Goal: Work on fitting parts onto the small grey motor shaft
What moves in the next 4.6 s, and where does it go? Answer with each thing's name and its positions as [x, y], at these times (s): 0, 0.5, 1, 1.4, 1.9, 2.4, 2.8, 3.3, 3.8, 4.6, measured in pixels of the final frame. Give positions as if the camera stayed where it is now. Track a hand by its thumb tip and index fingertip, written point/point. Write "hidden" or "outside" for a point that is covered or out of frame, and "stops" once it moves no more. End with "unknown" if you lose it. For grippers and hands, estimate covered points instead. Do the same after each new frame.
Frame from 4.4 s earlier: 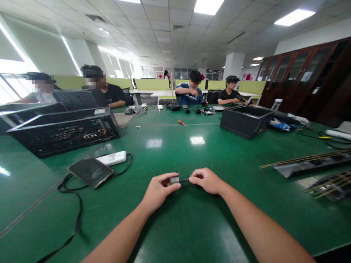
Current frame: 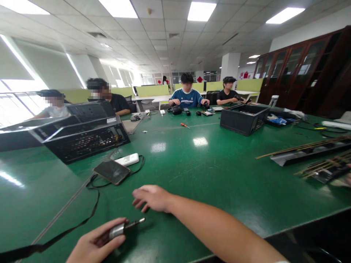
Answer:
small grey motor with shaft: [117, 232] [184, 173] stops
small dark shaft nut: hidden [198, 170] [193, 174] [190, 176] [191, 176] [191, 176] [192, 176] [193, 175] stops
left hand: [125, 235]/[126, 221] [190, 177]/[188, 171] stops
right hand: [131, 195]/[131, 199] [201, 161]/[195, 164] [194, 178]/[191, 175] [192, 179]/[191, 180] [192, 178]/[191, 179] [192, 178]/[192, 179] [193, 178]/[193, 179] stops

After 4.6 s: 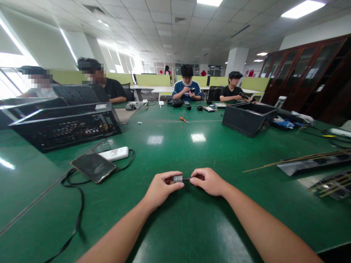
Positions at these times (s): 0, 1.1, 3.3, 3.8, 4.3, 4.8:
small grey motor with shaft: [178, 179] [175, 177] hidden hidden [180, 187] [181, 189]
small dark shaft nut: [191, 178] [196, 176] hidden hidden [188, 187] [187, 188]

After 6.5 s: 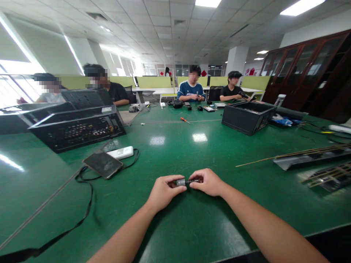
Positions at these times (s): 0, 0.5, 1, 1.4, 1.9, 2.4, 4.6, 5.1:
small grey motor with shaft: [181, 182] [181, 182] [180, 183] [180, 183] [180, 183] [180, 183] [61, 229] [162, 179]
small dark shaft nut: [190, 181] [191, 181] [194, 182] [195, 181] [195, 182] [196, 181] [135, 215] [186, 173]
left hand: [186, 188]/[185, 179] [186, 188]/[185, 179] [185, 188]/[184, 179] [185, 188]/[184, 179] [185, 188]/[184, 179] [185, 189]/[184, 179] [73, 231]/[80, 216] [167, 183]/[169, 175]
right hand: [191, 186]/[188, 183] [193, 186]/[190, 183] [196, 185]/[193, 183] [196, 185]/[194, 183] [197, 185]/[194, 183] [197, 185]/[195, 182] [133, 218]/[139, 210] [187, 171]/[187, 169]

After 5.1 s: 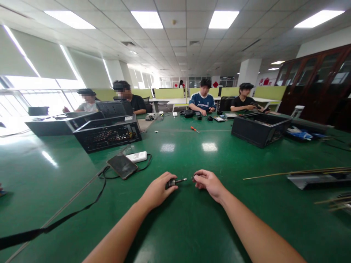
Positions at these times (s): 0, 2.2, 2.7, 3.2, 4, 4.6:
small grey motor with shaft: [172, 183] hidden hidden [108, 212] [187, 193] [189, 193]
small dark shaft nut: [194, 179] [104, 212] [99, 219] [143, 207] [200, 192] [195, 191]
right hand: [195, 177]/[195, 176] [101, 219]/[105, 208] [95, 227]/[99, 216] [108, 219]/[124, 199] [200, 200]/[197, 188] [196, 195]/[195, 192]

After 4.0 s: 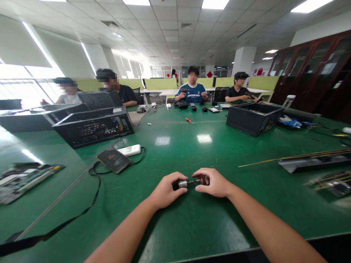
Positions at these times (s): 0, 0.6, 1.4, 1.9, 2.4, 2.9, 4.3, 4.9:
right hand: [197, 190]/[193, 178] [192, 185]/[191, 183] [194, 186]/[193, 183] [196, 186]/[195, 184] [197, 187]/[197, 186] [197, 187]/[196, 185] [192, 189]/[190, 182] [196, 189]/[192, 177]

